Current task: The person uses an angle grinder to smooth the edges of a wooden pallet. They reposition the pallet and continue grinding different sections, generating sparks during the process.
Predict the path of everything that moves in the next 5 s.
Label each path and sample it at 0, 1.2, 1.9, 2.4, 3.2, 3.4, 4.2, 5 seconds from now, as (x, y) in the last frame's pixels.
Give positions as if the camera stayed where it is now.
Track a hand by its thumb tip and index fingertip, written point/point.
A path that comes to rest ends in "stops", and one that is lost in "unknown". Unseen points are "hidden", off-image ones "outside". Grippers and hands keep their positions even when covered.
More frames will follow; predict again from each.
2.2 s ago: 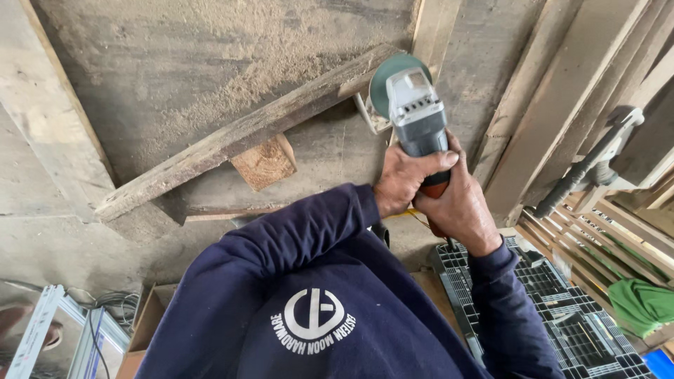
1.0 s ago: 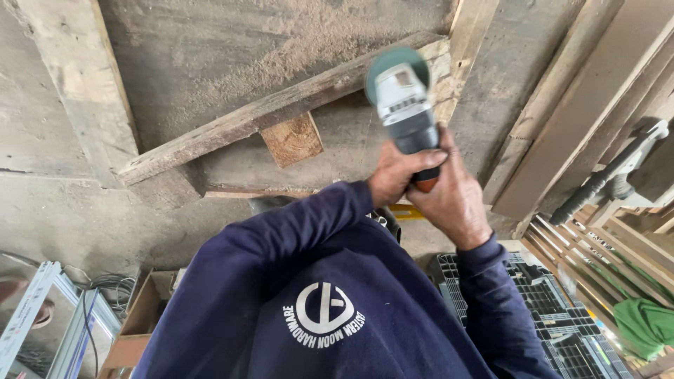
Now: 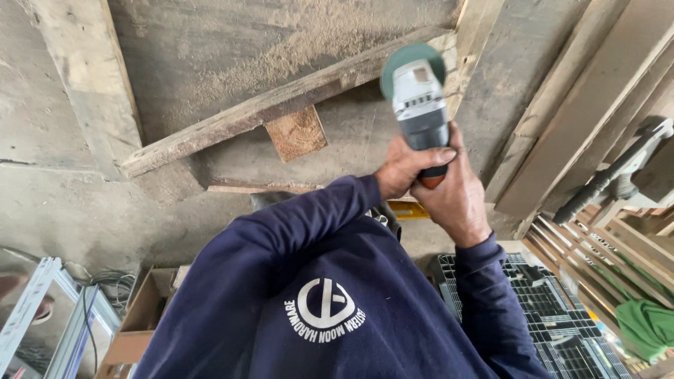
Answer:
angle grinder with green disc: (421, 115) (442, 112) (487, 123) (485, 121) (434, 135) (397, 142) (293, 181) (386, 142)
left hand: (448, 155)/(447, 135) (467, 149)/(466, 132) (514, 160)/(513, 148) (508, 159)/(508, 150) (464, 166)/(465, 144) (433, 170)/(432, 146) (326, 204)/(333, 180) (413, 175)/(420, 157)
right hand: (412, 181)/(457, 123) (428, 174)/(476, 117) (468, 186)/(519, 134) (467, 193)/(515, 139) (428, 199)/(469, 140) (405, 206)/(431, 144) (321, 230)/(324, 176) (377, 203)/(411, 150)

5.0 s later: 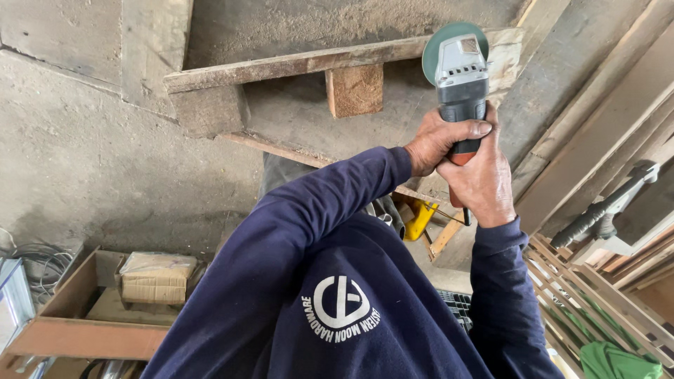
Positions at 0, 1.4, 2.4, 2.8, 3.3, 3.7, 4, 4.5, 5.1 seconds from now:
angle grinder with green disc: (461, 89) (463, 88) (388, 122) (395, 116) (392, 129) (391, 131) (391, 110) (384, 122) (374, 115)
left hand: (483, 128)/(486, 117) (483, 129)/(482, 117) (416, 159)/(415, 149) (419, 155)/(420, 146) (421, 159)/(422, 149) (423, 159)/(422, 148) (423, 142)/(423, 133) (418, 149)/(418, 135) (405, 154)/(408, 144)
right hand: (434, 156)/(488, 100) (434, 155)/(490, 102) (374, 189)/(411, 133) (378, 188)/(417, 134) (384, 192)/(420, 135) (384, 191)/(415, 129) (390, 184)/(423, 119) (386, 189)/(416, 119) (380, 194)/(409, 128)

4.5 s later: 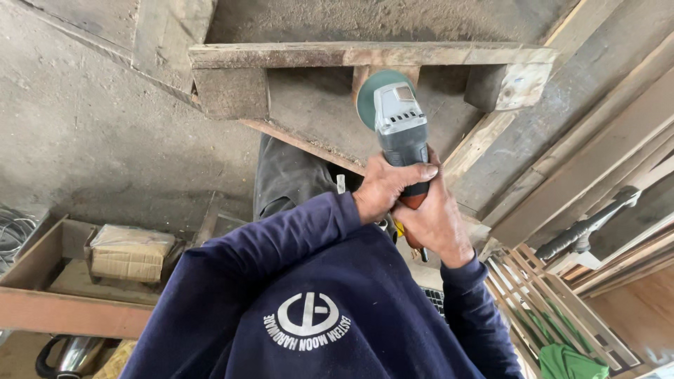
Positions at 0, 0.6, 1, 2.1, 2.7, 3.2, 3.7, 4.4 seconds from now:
angle grinder with green disc: (401, 134) (392, 125) (388, 137) (433, 135) (440, 153) (439, 158) (435, 158) (437, 167)
left hand: (433, 166)/(433, 152) (419, 169)/(421, 159) (418, 174)/(417, 163) (456, 177)/(456, 168) (467, 186)/(466, 172) (463, 197)/(461, 182) (461, 195)/(458, 182) (462, 202)/(459, 187)
right hand: (393, 200)/(433, 136) (386, 204)/(423, 143) (384, 211)/(416, 150) (414, 209)/(451, 158) (426, 214)/(464, 159) (421, 219)/(459, 171) (420, 222)/(457, 173) (417, 223)/(454, 177)

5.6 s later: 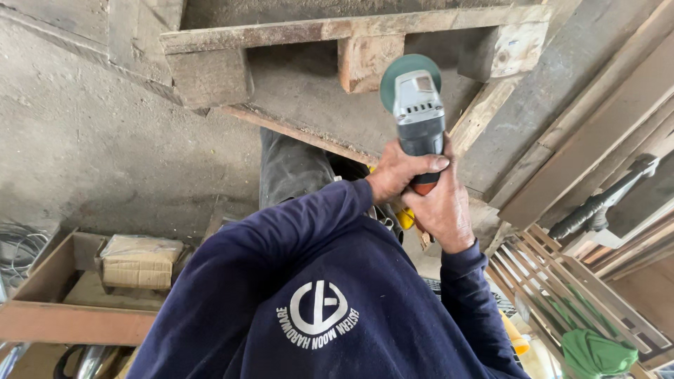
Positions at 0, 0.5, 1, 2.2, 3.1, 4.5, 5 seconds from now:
angle grinder with green disc: (419, 123) (416, 129) (403, 130) (407, 134) (405, 140) (370, 86) (274, 69)
left hand: (442, 163)/(443, 149) (434, 171)/(435, 155) (424, 170)/(424, 153) (426, 172)/(425, 153) (420, 182)/(415, 166) (387, 134)/(388, 120) (302, 108)/(306, 91)
right hand: (403, 187)/(447, 131) (390, 193)/(437, 140) (381, 192)/(424, 138) (384, 195)/(427, 142) (378, 208)/(417, 159) (341, 164)/(392, 106) (280, 155)/(317, 83)

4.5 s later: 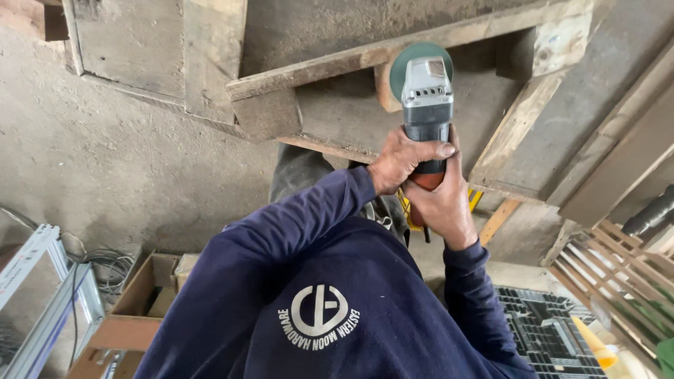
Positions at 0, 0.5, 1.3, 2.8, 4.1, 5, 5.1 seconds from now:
angle grinder with green disc: (428, 108) (340, 105) (373, 112) (395, 103) (277, 119) (328, 114) (325, 112)
left hand: (448, 152)/(447, 137) (369, 138)/(370, 121) (397, 149)/(399, 132) (418, 142)/(422, 127) (303, 142)/(310, 127) (354, 146)/(359, 131) (351, 143)/(356, 130)
right hand: (405, 182)/(451, 124) (349, 180)/(378, 112) (362, 183)/(402, 121) (383, 175)/(428, 116) (299, 189)/(311, 117) (329, 188)/(355, 120) (327, 186)/(354, 118)

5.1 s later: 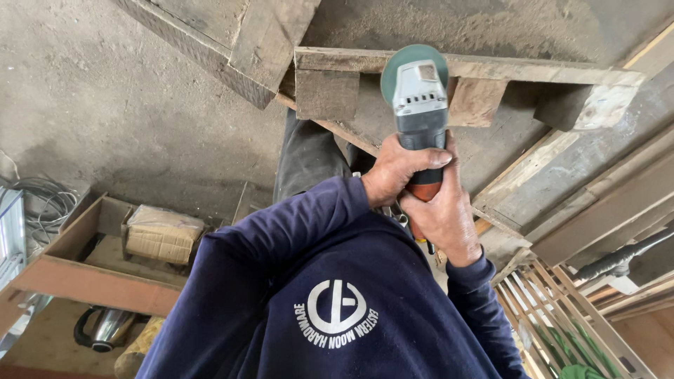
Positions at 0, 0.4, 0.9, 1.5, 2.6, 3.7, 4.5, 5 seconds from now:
angle grinder with green disc: (420, 115) (412, 107) (408, 120) (394, 115) (387, 138) (368, 122) (349, 117) (350, 99)
left hand: (444, 157)/(443, 142) (436, 149)/(438, 134) (431, 162)/(433, 146) (421, 158)/(422, 145) (417, 171)/(415, 160) (398, 156)/(396, 143) (382, 145)/(381, 130) (380, 138)/(381, 126)
right hand: (399, 191)/(448, 130) (398, 189)/(441, 122) (387, 194)/(432, 135) (387, 196)/(428, 134) (388, 213)/(417, 154) (375, 198)/(398, 135) (360, 190)/(380, 118) (362, 190)/(382, 117)

